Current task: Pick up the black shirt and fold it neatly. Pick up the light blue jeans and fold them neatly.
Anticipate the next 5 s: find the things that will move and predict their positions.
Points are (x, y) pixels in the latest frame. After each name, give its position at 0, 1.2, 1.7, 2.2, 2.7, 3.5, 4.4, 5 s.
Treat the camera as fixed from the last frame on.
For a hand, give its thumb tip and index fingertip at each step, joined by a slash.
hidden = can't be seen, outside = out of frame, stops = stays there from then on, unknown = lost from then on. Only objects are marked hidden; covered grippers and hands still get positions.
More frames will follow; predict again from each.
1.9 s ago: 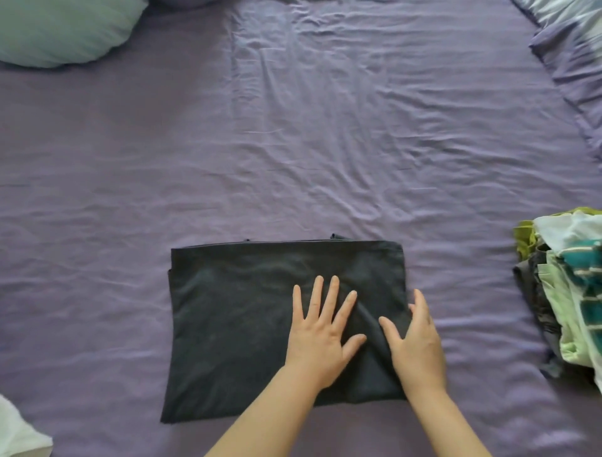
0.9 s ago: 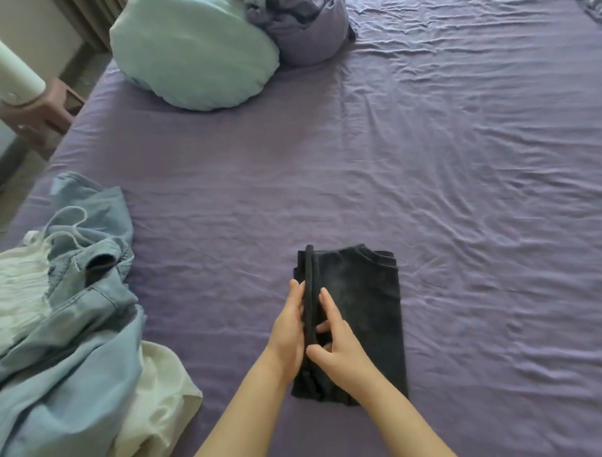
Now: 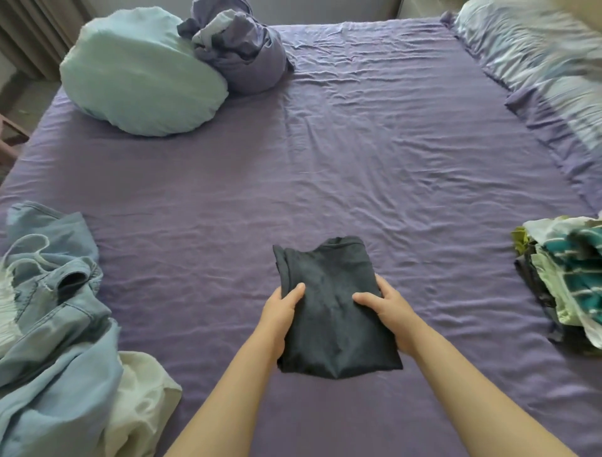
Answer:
black shirt: (334, 309) outside outside stops
light blue jeans: (55, 335) (55, 335) (55, 335) (55, 335) (55, 335) (55, 335) (48, 380) outside
left hand: (305, 281)/(305, 282) outside/(595, 251) outside/(594, 330) outside unknown
right hand: (352, 294)/(351, 274) outside outside outside/(556, 426) outside outside outside unknown

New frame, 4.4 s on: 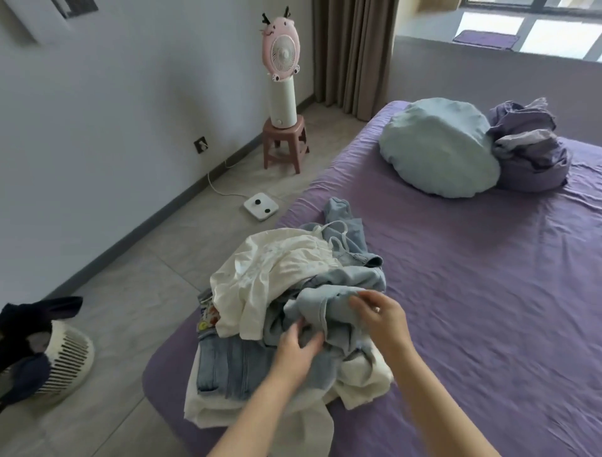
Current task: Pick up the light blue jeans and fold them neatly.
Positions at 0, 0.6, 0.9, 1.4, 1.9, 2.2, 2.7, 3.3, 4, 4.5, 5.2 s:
light blue jeans: (325, 311) (355, 257) (400, 301) (518, 392) outside outside outside outside outside hidden outside
left hand: (323, 331)/(315, 314) (452, 236)/(376, 121) (481, 160)/(467, 143) outside outside outside outside unknown
right hand: (349, 298)/(347, 293) (443, 115)/(446, 60) (588, 232)/outside outside outside outside outside unknown

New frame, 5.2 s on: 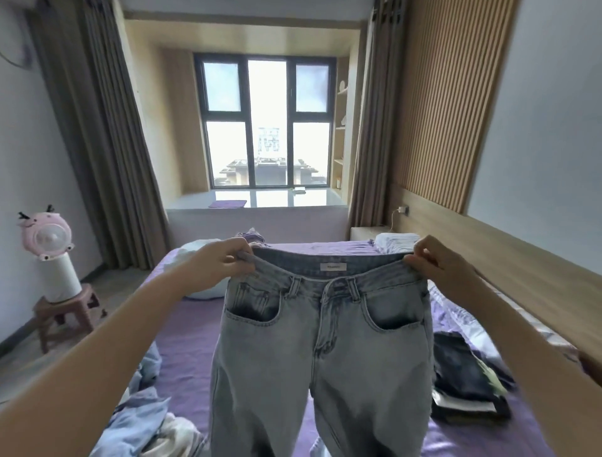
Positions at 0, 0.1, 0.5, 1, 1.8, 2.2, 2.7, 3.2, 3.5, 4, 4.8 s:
light blue jeans: (322, 363) (320, 360) (317, 373) (320, 313) (325, 257) (329, 254) (325, 238) (318, 238) (298, 247) (311, 274) (318, 291)
left hand: (254, 268)/(251, 264) (251, 265)/(252, 263) (256, 269)/(253, 265) (261, 199)/(250, 201) (289, 170)/(282, 176) (329, 201)/(324, 193) (341, 194)/(326, 188) (295, 170)/(303, 168) (301, 181)/(276, 137) (328, 207)/(318, 190) (285, 206)/(269, 190)
right hand: (404, 258)/(417, 261) (402, 260)/(414, 264) (382, 296)/(392, 267) (387, 213)/(392, 220) (375, 182)/(375, 186) (328, 210)/(341, 197) (307, 238)/(318, 195) (333, 224)/(335, 206) (305, 215)/(306, 203) (321, 239)/(317, 229) (352, 274)/(352, 268)

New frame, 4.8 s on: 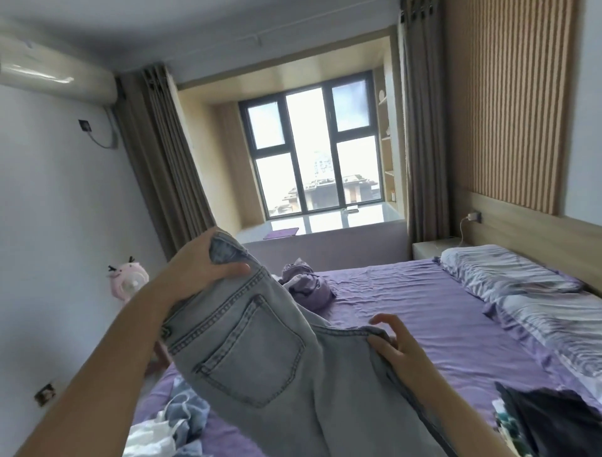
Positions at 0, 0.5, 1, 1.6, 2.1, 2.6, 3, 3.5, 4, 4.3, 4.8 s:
light blue jeans: (310, 372) (358, 427) outside outside outside outside outside outside outside outside outside
left hand: (253, 268)/(241, 248) (283, 319)/(260, 298) (297, 361)/(276, 341) outside outside outside outside outside outside outside outside
right hand: (368, 337)/(366, 329) (441, 404)/(440, 387) (482, 382)/(489, 395) (385, 431)/(407, 439) outside outside outside outside outside outside outside

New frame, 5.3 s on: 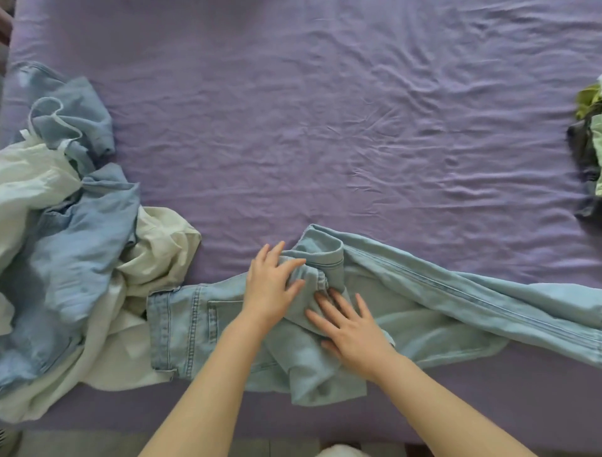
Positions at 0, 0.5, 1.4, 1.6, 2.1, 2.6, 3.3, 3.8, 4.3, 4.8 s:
light blue jeans: (325, 316) (341, 313) (405, 290) (373, 276) (385, 298) (386, 309) (370, 311) (381, 310) (369, 307) (383, 322)
left hand: (301, 276)/(300, 253) (385, 290)/(397, 281) (450, 205)/(441, 200) (461, 217)/(455, 201) (501, 339)/(502, 306) (509, 344)/(506, 306) (439, 292)/(419, 253) (387, 226)/(389, 222) (442, 325)/(440, 286) (338, 296)/(336, 282)
right hand: (326, 357)/(315, 320) (459, 326)/(461, 303) (524, 221)/(505, 198) (525, 276)/(522, 247) (561, 297)/(584, 267) outside (459, 289)/(453, 258) (525, 235)/(509, 229) (504, 355)/(511, 314) (370, 373)/(375, 335)

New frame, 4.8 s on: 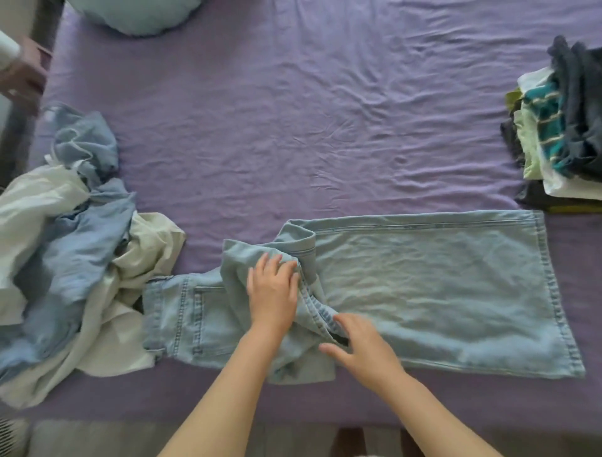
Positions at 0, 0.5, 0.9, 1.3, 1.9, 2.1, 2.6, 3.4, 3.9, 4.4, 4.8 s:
light blue jeans: (334, 297) (333, 302) (345, 302) (386, 306) (407, 280) (402, 282) (361, 298) (329, 298) (322, 290) (324, 291) (320, 285)
left hand: (293, 274)/(293, 263) (305, 275)/(278, 248) (320, 276)/(310, 267) (487, 215)/(484, 202) (532, 216)/(526, 218) (527, 222)/(527, 210) (445, 301)/(436, 264) (287, 225)/(291, 217) (287, 212)/(288, 211) (323, 253)/(305, 226) (247, 309)/(239, 280)
right hand: (321, 342)/(330, 312) (375, 318)/(371, 315) (444, 320)/(440, 309) (544, 342)/(551, 336) (585, 352)/(586, 350) (574, 351)/(580, 334) (515, 351)/(529, 316) (356, 238)/(342, 219) (359, 219)/(351, 213) (327, 250)/(339, 220) (271, 318)/(262, 284)

